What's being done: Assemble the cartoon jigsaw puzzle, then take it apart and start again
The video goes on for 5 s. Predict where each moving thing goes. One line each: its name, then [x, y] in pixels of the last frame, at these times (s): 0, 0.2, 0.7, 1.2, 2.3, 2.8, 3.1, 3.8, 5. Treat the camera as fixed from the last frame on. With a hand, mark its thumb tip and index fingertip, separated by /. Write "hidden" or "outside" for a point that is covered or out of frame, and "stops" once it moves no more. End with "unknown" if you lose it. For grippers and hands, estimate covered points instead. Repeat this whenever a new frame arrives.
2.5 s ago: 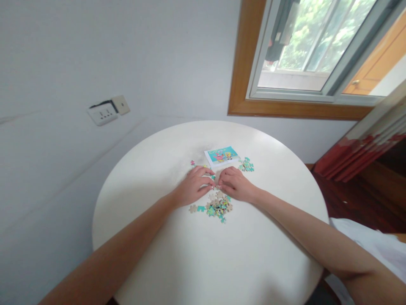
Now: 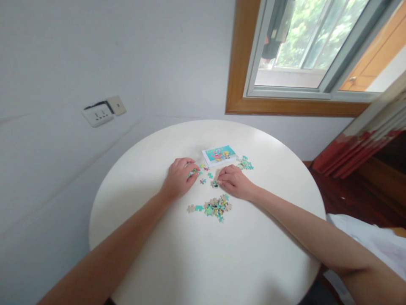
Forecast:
black and green puzzle piece: [215, 184] [213, 191] [214, 191] hidden [198, 178] stops
turquoise puzzle piece: [210, 175] [210, 175] [210, 175] [213, 182] [200, 174] stops
green patterned puzzle piece: hidden hidden hidden hidden [225, 191] [243, 166] [241, 167] hidden hidden
left hand: [198, 173]/[199, 171] [199, 174]/[201, 172] [207, 189]/[214, 190] [212, 187]/[217, 181] [197, 175]/[200, 169] stops
right hand: [218, 183]/[217, 185] [216, 185]/[216, 185] [227, 169]/[226, 172] [229, 183]/[218, 183] [229, 191]/[229, 190] [248, 169]/[243, 170] [243, 171]/[240, 171] [227, 197]/[224, 194] [223, 200]/[227, 197]

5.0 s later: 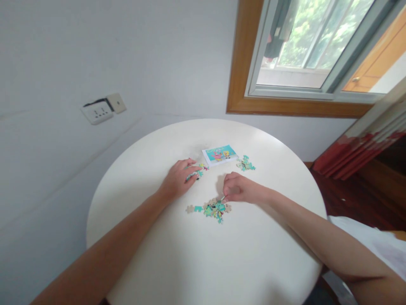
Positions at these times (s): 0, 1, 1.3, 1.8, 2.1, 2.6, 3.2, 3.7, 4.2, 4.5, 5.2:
light green puzzle piece: hidden [220, 205] [219, 204] [226, 185] [242, 165] hidden hidden hidden hidden hidden hidden
yellow and black puzzle piece: hidden hidden hidden [228, 207] [228, 207] [228, 207] [228, 198] [223, 188] [220, 188] [215, 187] [203, 177]
left hand: [197, 175]/[201, 170] [197, 175]/[201, 169] [197, 175]/[201, 169] [197, 175]/[201, 169] [197, 175]/[202, 169] [196, 175]/[202, 170] [197, 175]/[201, 170] [199, 177]/[204, 172] [207, 192]/[221, 191] [199, 188]/[214, 188] [187, 181]/[198, 177]
right hand: [223, 201]/[226, 198] [225, 202]/[220, 199] [223, 208]/[218, 202] [228, 189]/[227, 184] [242, 168]/[241, 165] [230, 201]/[224, 199] [231, 198]/[231, 199] [232, 183]/[227, 187] [232, 187]/[222, 188] [225, 201]/[217, 201] [219, 193]/[215, 197]

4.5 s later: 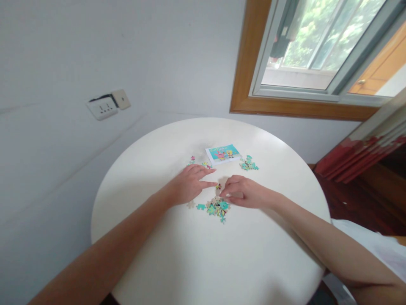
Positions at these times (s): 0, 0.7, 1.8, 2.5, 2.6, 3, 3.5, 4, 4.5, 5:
yellow and black puzzle piece: [218, 186] [206, 175] stops
green puzzle piece with beige back: [218, 199] [216, 192] [243, 164] hidden hidden hidden hidden hidden hidden hidden
black and green puzzle piece: hidden hidden hidden [219, 202] [221, 200] [228, 181] [247, 161] hidden hidden hidden
turquoise puzzle piece: hidden hidden hidden hidden hidden [223, 204] [223, 204] [223, 203] [224, 206] [245, 164]
left hand: [202, 186]/[217, 186] [190, 178]/[201, 175] [195, 172]/[205, 169] [196, 173]/[206, 171] stops
right hand: [228, 200]/[220, 200] [222, 192]/[218, 195] [244, 166]/[240, 167] [223, 203]/[220, 202] [223, 203]/[223, 201] [235, 181]/[233, 182] [249, 159]/[246, 158] [227, 207]/[220, 204] [226, 207]/[223, 206] [249, 165]/[245, 162]

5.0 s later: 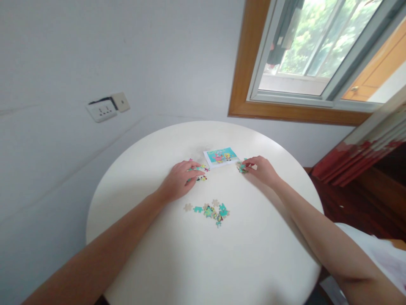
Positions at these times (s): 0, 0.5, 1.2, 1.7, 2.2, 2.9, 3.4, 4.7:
turquoise puzzle piece: [224, 213] [224, 213] [224, 211] [229, 187] [235, 174] hidden hidden hidden
dark patterned puzzle piece with beige back: hidden hidden hidden [228, 190] [230, 186] [228, 187] [218, 182] [213, 183]
left hand: [194, 177]/[204, 175] [194, 176]/[204, 175] [193, 177]/[204, 175] [193, 176]/[204, 175] [193, 177]/[204, 175] [193, 177]/[204, 176] [193, 177]/[204, 176] [200, 183]/[211, 180]
right hand: [246, 168]/[242, 165] [232, 206]/[225, 202] [229, 213]/[226, 213] [235, 189]/[234, 188] [239, 174]/[240, 176] [232, 188]/[229, 188] [222, 182]/[220, 183] [216, 208]/[214, 203]

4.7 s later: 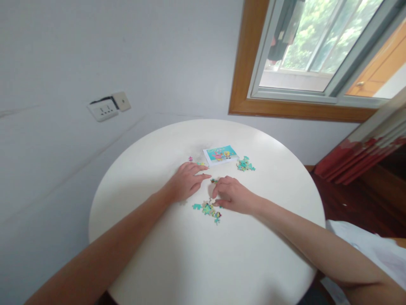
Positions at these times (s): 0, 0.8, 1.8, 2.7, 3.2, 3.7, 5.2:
turquoise puzzle piece: [197, 206] [197, 206] [197, 206] [197, 206] [197, 206] [197, 203] [196, 178]
face-down beige puzzle piece: [213, 200] [221, 193] hidden hidden hidden hidden hidden
turquoise puzzle piece: [220, 202] [220, 202] [237, 171] hidden hidden hidden hidden
light green puzzle piece: hidden [207, 210] [207, 210] [224, 185] [243, 166] hidden hidden
left hand: [199, 181]/[210, 178] [209, 185]/[216, 182] [201, 177]/[204, 175] [198, 175]/[204, 173] [192, 200]/[190, 192] [193, 201]/[194, 194] [196, 179]/[201, 180]
right hand: [214, 205]/[213, 200] [227, 194]/[220, 194] [237, 175]/[232, 174] [221, 183]/[221, 184] [242, 166]/[241, 166] [211, 209]/[205, 207] [238, 170]/[235, 169]

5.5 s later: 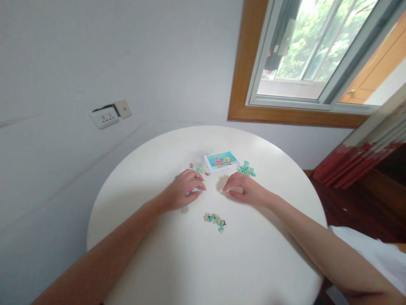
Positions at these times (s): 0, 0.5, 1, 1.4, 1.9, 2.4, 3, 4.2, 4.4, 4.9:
beige-backed puzzle piece: [207, 216] [206, 214] [203, 199] [200, 186] hidden hidden hidden hidden hidden hidden
pale green puzzle piece: hidden [213, 219] [207, 202] [210, 193] [220, 191] [227, 185] hidden hidden hidden hidden
turquoise and black puzzle piece: hidden hidden [212, 222] [212, 222] [212, 222] [212, 222] [212, 222] [227, 187] [218, 192] [213, 188]
left hand: [200, 192]/[205, 192] [202, 214]/[207, 211] [202, 198]/[204, 199] [199, 187]/[204, 187] [199, 188]/[204, 189] [199, 187]/[204, 189] [200, 188]/[204, 189] [200, 189]/[204, 189] [203, 193]/[209, 190] [204, 196]/[214, 193]
right hand: [230, 192]/[224, 193] [219, 223]/[216, 224] [209, 206]/[207, 202] [214, 197]/[212, 199] [231, 189]/[227, 188] [228, 186]/[228, 184] [226, 205]/[222, 204] [232, 187]/[226, 186] [227, 190]/[220, 189] [230, 192]/[219, 188]

